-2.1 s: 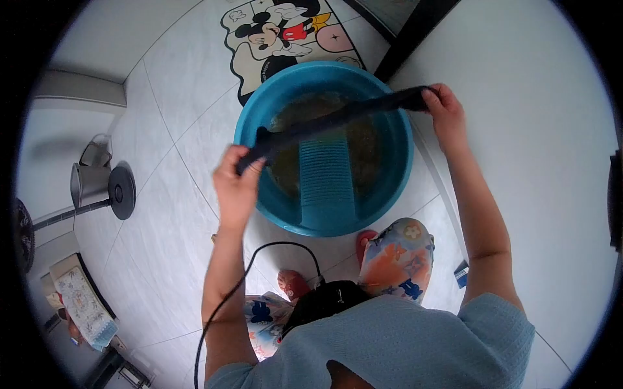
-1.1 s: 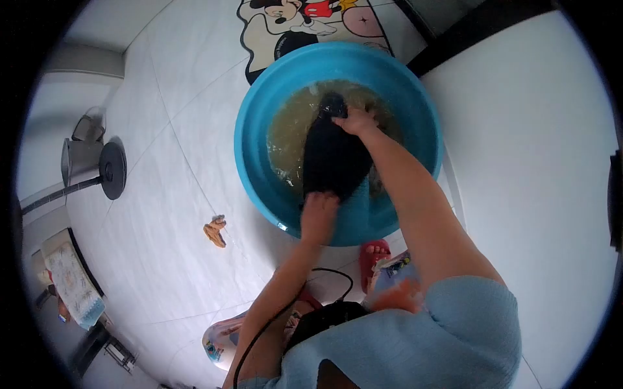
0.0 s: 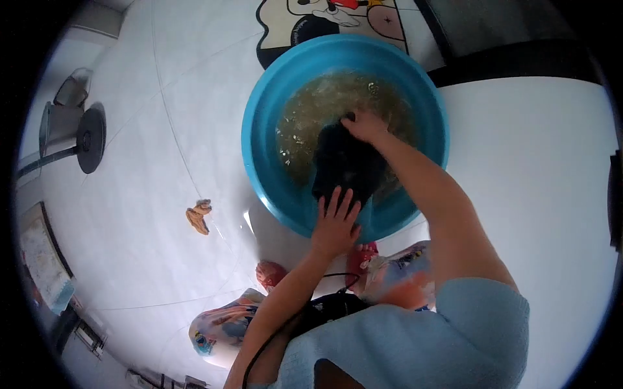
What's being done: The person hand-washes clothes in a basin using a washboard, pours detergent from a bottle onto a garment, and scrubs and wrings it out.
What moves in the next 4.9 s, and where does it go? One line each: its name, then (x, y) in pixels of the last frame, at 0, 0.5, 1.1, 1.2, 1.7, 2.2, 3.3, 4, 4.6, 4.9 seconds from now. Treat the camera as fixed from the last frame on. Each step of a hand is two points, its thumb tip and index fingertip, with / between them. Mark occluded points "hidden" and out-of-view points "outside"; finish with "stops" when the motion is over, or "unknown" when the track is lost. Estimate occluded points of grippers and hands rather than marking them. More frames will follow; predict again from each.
dark navy cloth: (346, 163) (341, 177) (345, 170) (342, 176) (353, 170) (346, 166) (339, 179) (335, 181) (345, 164) (333, 168)
left hand: (358, 228)/(358, 206) (359, 229)/(358, 206) (358, 228)/(358, 207) (359, 227)/(359, 205) (357, 229)/(356, 208) (358, 225)/(357, 204) (359, 227)/(360, 206) (357, 226)/(359, 206) (347, 221)/(342, 198) (345, 222)/(343, 199)
right hand: (352, 119)/(359, 105) (330, 165)/(331, 148) (326, 188)/(330, 171) (323, 158)/(333, 148) (321, 196)/(321, 181) (355, 159)/(360, 139) (330, 160)/(339, 150) (323, 155)/(326, 145) (360, 151)/(357, 130) (330, 212)/(329, 194)

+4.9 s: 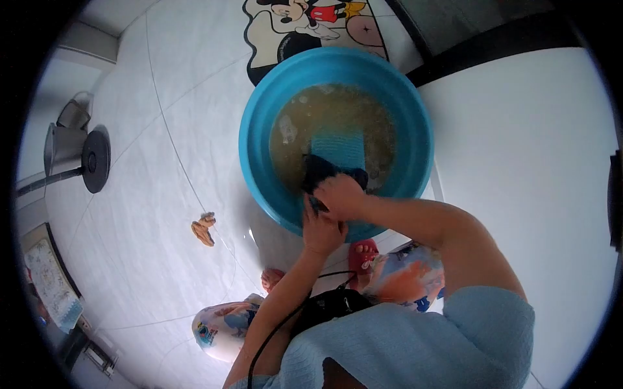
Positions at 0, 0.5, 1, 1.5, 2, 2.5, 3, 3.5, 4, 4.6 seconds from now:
dark navy cloth: (324, 171) (331, 181) (328, 174) (338, 179) (351, 174) (345, 171) (330, 172) (340, 159) (370, 120) (347, 166)
left hand: (340, 221)/(335, 199) (342, 220)/(334, 198) (339, 220)/(335, 198) (341, 220)/(337, 198) (340, 220)/(336, 199) (340, 220)/(337, 197) (337, 216)/(332, 196) (298, 161)/(295, 159) (267, 118)/(264, 112) (270, 179)/(269, 174)
right hand: (324, 212)/(322, 195) (315, 167)/(311, 147) (308, 143)/(316, 135) (320, 180)/(322, 167) (325, 208)/(322, 192) (311, 182)/(310, 166) (310, 133)/(314, 128) (380, 142)/(378, 133) (458, 130)/(444, 126) (401, 198)/(397, 195)

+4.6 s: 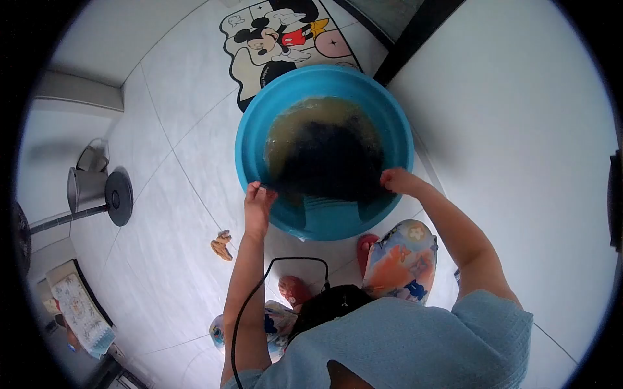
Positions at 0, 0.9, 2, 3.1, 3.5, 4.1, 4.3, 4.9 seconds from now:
dark navy cloth: (326, 165) (295, 130) (326, 161) (323, 163) (327, 192) (325, 184) (319, 161) (330, 198)
left hand: (262, 187)/(261, 183) (213, 110)/(224, 101) (275, 166)/(272, 162) (312, 147)/(307, 136) (323, 198)/(324, 185) (323, 210)/(326, 202) (319, 169)/(314, 160) (315, 220)/(322, 207)
right hand: (386, 186)/(382, 185) (385, 146)/(392, 152) (375, 158)/(380, 147) (319, 141)/(320, 132) (331, 187)/(328, 180) (343, 201)/(335, 194) (326, 166)/(325, 156) (356, 215)/(345, 202)

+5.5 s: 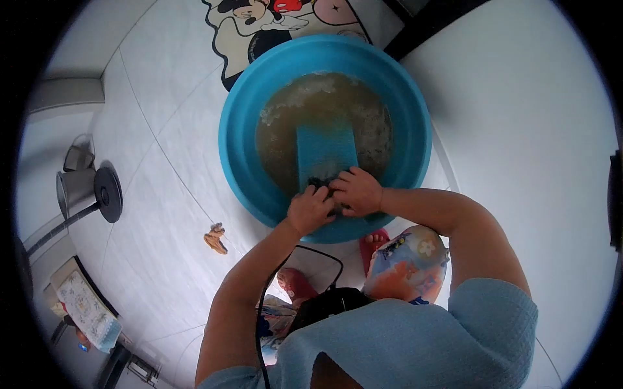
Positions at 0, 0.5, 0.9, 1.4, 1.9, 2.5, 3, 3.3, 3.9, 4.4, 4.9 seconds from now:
dark navy cloth: (328, 193) (327, 187) (315, 172) (293, 169) (223, 162) (268, 177) (331, 143) (292, 200) (226, 221) (227, 290) hidden
left hand: (330, 218)/(333, 200) (330, 199)/(322, 184) (291, 187)/(280, 178) (191, 198)/(194, 195) (115, 220)/(122, 198) (437, 287)/(476, 281) (268, 214)/(269, 192) (234, 203)/(256, 189) (139, 236)/(154, 201) (208, 317)/(210, 282) unknown
right hand: (344, 213)/(338, 199) (331, 189)/(329, 179) (323, 129)/(335, 136) (378, 89)/(369, 101) (369, 74)/(371, 66) (285, 144)/(278, 127) (327, 143)/(311, 124) (295, 216)/(288, 198) (276, 233)/(271, 218) (328, 294)/(329, 269) unknown

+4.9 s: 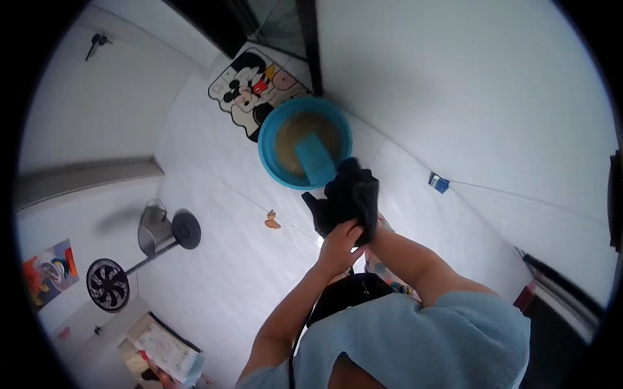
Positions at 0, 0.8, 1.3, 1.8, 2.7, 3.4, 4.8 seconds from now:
dark navy cloth: (348, 199) (455, 359) outside outside (527, 371) (562, 334) (592, 288)
left hand: (366, 246)/(361, 226) (319, 272)/(318, 263) (376, 302)/(373, 296) (453, 281)/(450, 275) (512, 279)/(511, 277) (535, 275)/(534, 271) (591, 242)/(593, 241)
right hand: (346, 189)/(332, 188) (467, 354)/(465, 353) outside (490, 388)/(489, 388) (530, 371)/(531, 368) (565, 331)/(566, 329) (594, 285)/(594, 285)

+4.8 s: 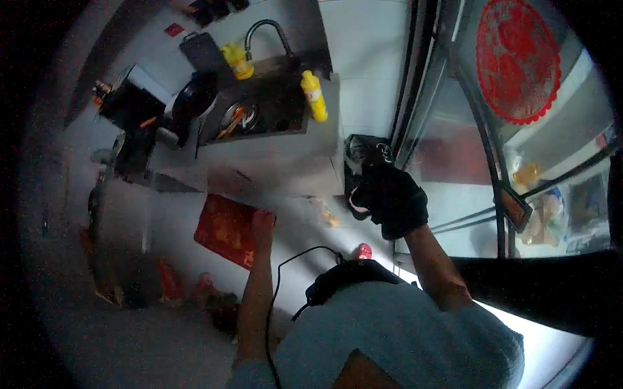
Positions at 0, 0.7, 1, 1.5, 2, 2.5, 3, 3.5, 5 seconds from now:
dark navy cloth: (391, 198) (374, 160) (345, 152) (322, 158) (320, 161) (321, 161) (329, 158) (320, 159) (329, 165)
yellow detergent bottle: (313, 96) (319, 97) (316, 82) (287, 72) (279, 65) (277, 64) (266, 74) (283, 72) (297, 102)
left hand: (273, 217)/(265, 208) (330, 109)/(318, 96) (310, 88)/(314, 64) (288, 68)/(305, 63) (287, 67)/(307, 68) (290, 67)/(303, 68) (274, 75)/(286, 75) (295, 81)/(309, 77) (290, 104)/(305, 89)
right hand: (373, 190)/(372, 177) (371, 146)/(379, 134) (337, 135)/(346, 125) (310, 139)/(317, 135) (305, 134)/(310, 135) (309, 133)/(312, 133) (313, 133)/(319, 130) (308, 129)/(315, 125) (319, 143)/(335, 133)

